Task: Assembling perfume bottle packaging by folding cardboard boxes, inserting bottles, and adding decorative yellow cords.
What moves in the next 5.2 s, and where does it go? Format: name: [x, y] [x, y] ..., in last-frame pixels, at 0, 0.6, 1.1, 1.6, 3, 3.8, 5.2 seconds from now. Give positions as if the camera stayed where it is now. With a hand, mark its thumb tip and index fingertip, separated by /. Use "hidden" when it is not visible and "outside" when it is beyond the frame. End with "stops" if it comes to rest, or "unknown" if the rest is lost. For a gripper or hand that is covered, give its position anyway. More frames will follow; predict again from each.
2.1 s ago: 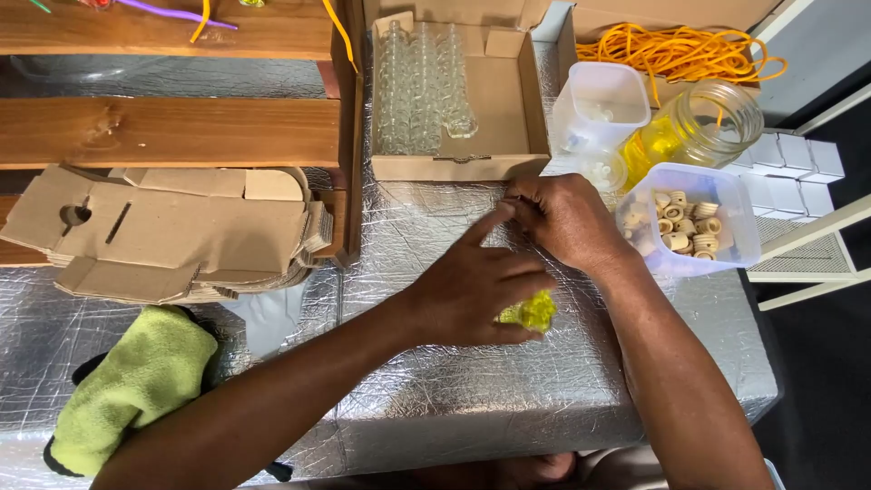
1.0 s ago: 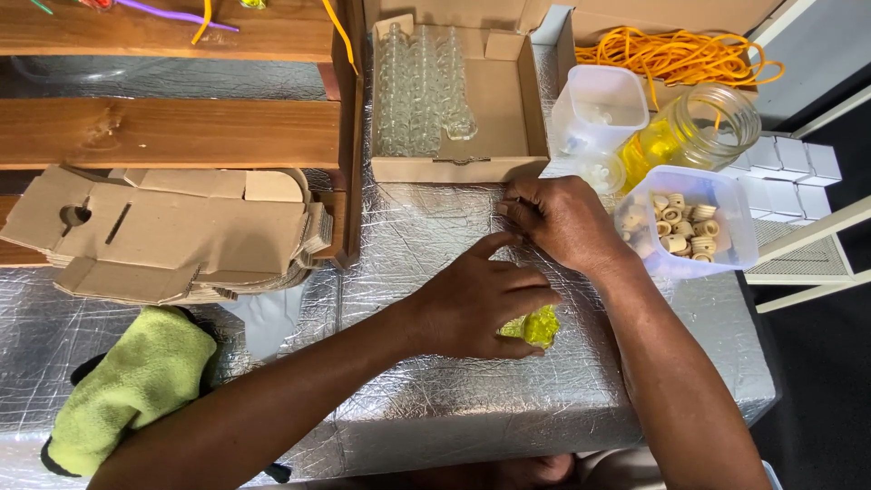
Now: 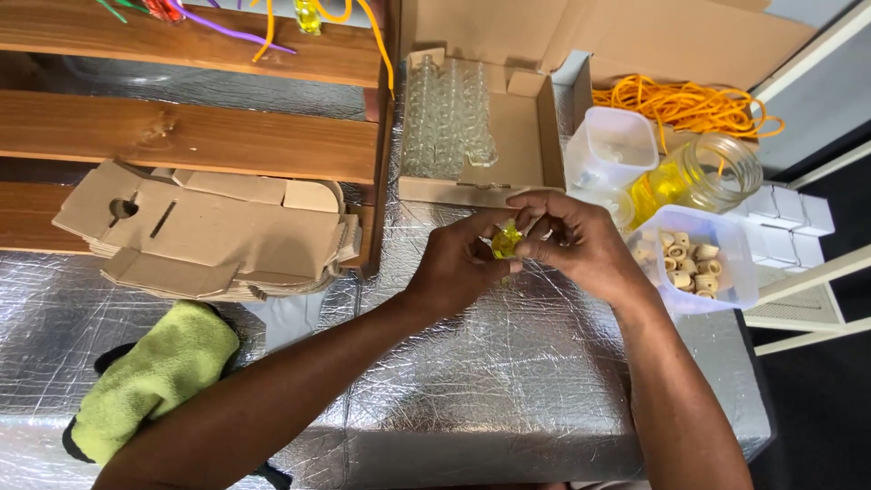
small glass bottle of yellow perfume: [505, 242] [503, 232] [522, 204] [492, 234] [494, 237] [528, 204] [515, 214]
left hand: [518, 266]/[515, 215] [507, 255]/[504, 211] [481, 212]/[492, 199] [470, 186]/[496, 197] [466, 182]/[497, 200] [468, 179]/[501, 199] [478, 183]/[503, 203]
right hand: [516, 240]/[511, 202] [501, 258]/[504, 196] [514, 222]/[537, 175] [501, 253]/[503, 209] [501, 257]/[503, 209] [530, 225]/[546, 179] [513, 232]/[532, 219]

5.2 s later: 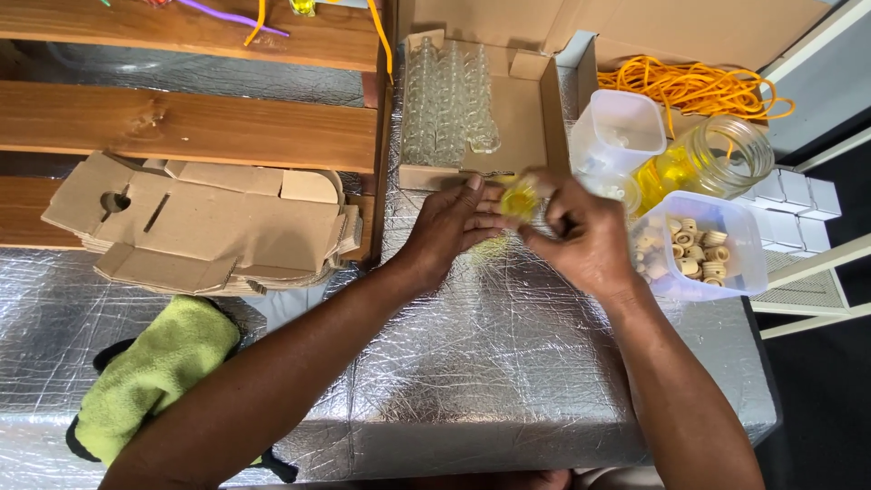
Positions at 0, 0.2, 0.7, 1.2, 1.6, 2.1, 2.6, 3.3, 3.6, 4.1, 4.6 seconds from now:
small glass bottle of yellow perfume: [519, 201] [501, 223] [516, 212] [503, 234] [514, 224] [520, 214] [505, 219] [502, 235] [501, 237] [501, 235] hidden
green and grey cloth: [152, 373] [152, 373] [152, 373] [152, 373] [152, 373] [152, 373] [152, 373] [152, 373] [129, 396] [307, 400] [506, 285]
left hand: [480, 169]/[506, 190] [477, 171]/[503, 189] [479, 173]/[504, 191] [479, 172]/[505, 190] [477, 173]/[506, 190] [494, 188]/[512, 196] [523, 236]/[508, 205] [514, 244]/[527, 218] [510, 245]/[532, 221] [507, 251]/[527, 196] [540, 281]/[526, 175]
right hand: [517, 219]/[536, 206] [507, 246]/[512, 208] [517, 231]/[520, 194] [511, 259]/[500, 209] [521, 247]/[516, 202] [524, 239]/[523, 193] [517, 240]/[511, 189] [250, 344]/[219, 347] [192, 357]/[206, 377] [474, 348]/[428, 327] [539, 238]/[537, 213]

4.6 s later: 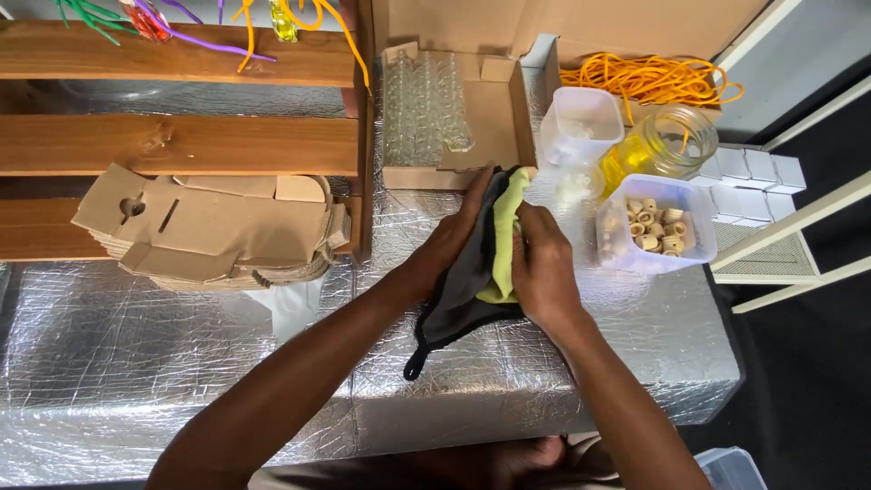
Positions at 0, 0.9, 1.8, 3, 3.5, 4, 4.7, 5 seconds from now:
small glass bottle of yellow perfume: hidden hidden hidden hidden [445, 188] [466, 208] [491, 203] [475, 201]
green and grey cloth: [483, 265] [511, 266] [460, 238] [487, 258] [537, 257] [384, 336] [272, 331] [275, 328]
left hand: [512, 259]/[495, 167] [520, 252]/[542, 199] [472, 207]/[483, 162] [507, 213]/[523, 191] [462, 189]/[462, 170] [481, 214]/[480, 203] [493, 215]/[485, 212] [475, 207]/[473, 188]
right hand: [510, 222]/[508, 201] [530, 236]/[528, 251] [492, 238]/[500, 196] [516, 237]/[511, 240] [572, 241]/[577, 226] [403, 349]/[396, 330] [317, 401]/[303, 363] [663, 248]/[652, 230]

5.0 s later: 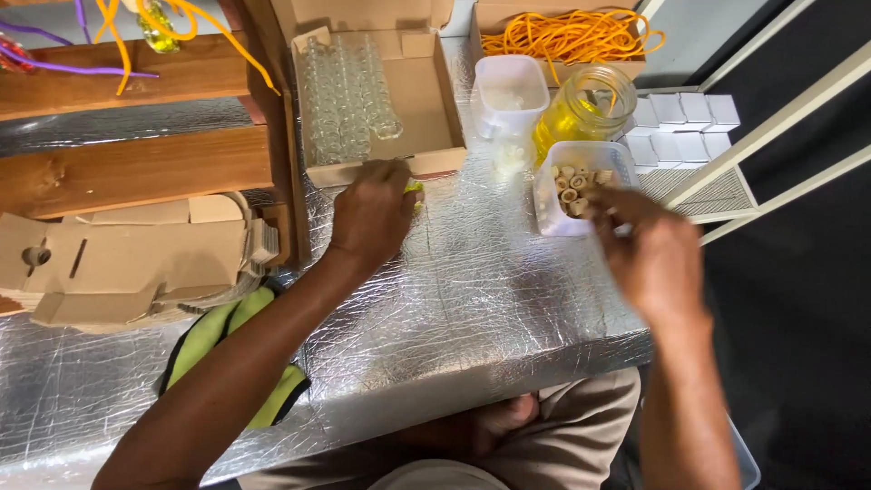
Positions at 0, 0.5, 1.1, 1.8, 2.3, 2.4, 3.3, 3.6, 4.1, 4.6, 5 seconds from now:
wooden bottle cap: hidden hidden [472, 239] [469, 254] [467, 253] [469, 256] [463, 256] [462, 253] [467, 246] [459, 239] [462, 240]
orange-yellow cord: hidden hidden hidden hidden hidden hidden hidden outside [524, 119] [433, 330] [497, 324]
left hand: [413, 196]/[408, 177] [412, 199]/[398, 179] [472, 248]/[474, 224] [464, 259]/[479, 245] [470, 252]/[476, 254] [472, 254]/[473, 262] [471, 259]/[472, 256] [470, 258]/[474, 250] [468, 245]/[476, 240] [453, 234]/[476, 225] [463, 242]/[473, 232]
right hand: [591, 217]/[579, 201] [591, 195]/[590, 190] [476, 236]/[477, 238] [531, 134]/[515, 131] [567, 35]/[526, 17] [546, 18]/[534, 8] [557, 60]/[556, 45] outside [714, 37]/[717, 31] [507, 246]/[501, 241] [486, 241]/[482, 231]

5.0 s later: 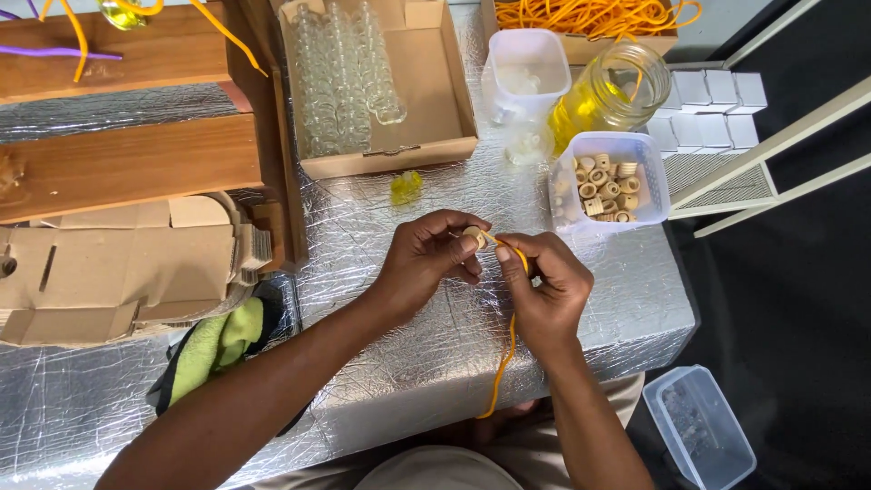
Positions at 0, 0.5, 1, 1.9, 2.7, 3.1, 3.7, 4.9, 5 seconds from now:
right hand: [503, 242]/[498, 232] [497, 247]/[494, 241] [493, 247]/[486, 250] [496, 235]/[489, 241] [490, 239]/[484, 248] [482, 244]/[478, 247] [483, 248]/[481, 234] stops

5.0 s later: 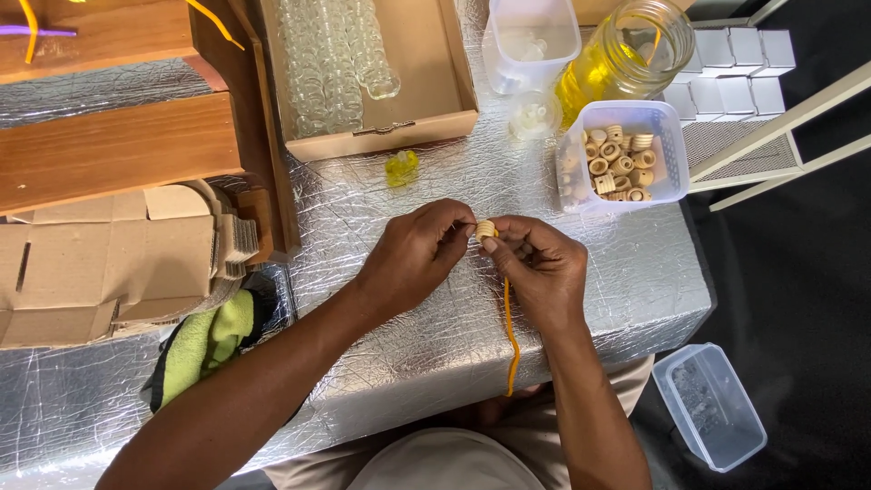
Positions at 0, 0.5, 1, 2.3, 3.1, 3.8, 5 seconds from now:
wooden bottle cap: [486, 230] [552, 236] [713, 237] [445, 212] [442, 222] [441, 221] hidden
orange-yellow cord: [510, 324] [554, 298] [638, 233] [489, 230] [485, 249] [485, 259] [501, 275]
left hand: [465, 228]/[473, 223] [462, 235]/[465, 229] [459, 266]/[465, 264] [451, 214]/[446, 214] [446, 230]/[438, 224] [445, 225]/[428, 232] [497, 278]/[501, 284]
right hand: [485, 237]/[489, 220] [544, 241]/[550, 231] [718, 243]/[724, 237] [501, 302]/[504, 293] [553, 308]/[549, 309] [547, 329]/[548, 326] [522, 292]/[527, 276]

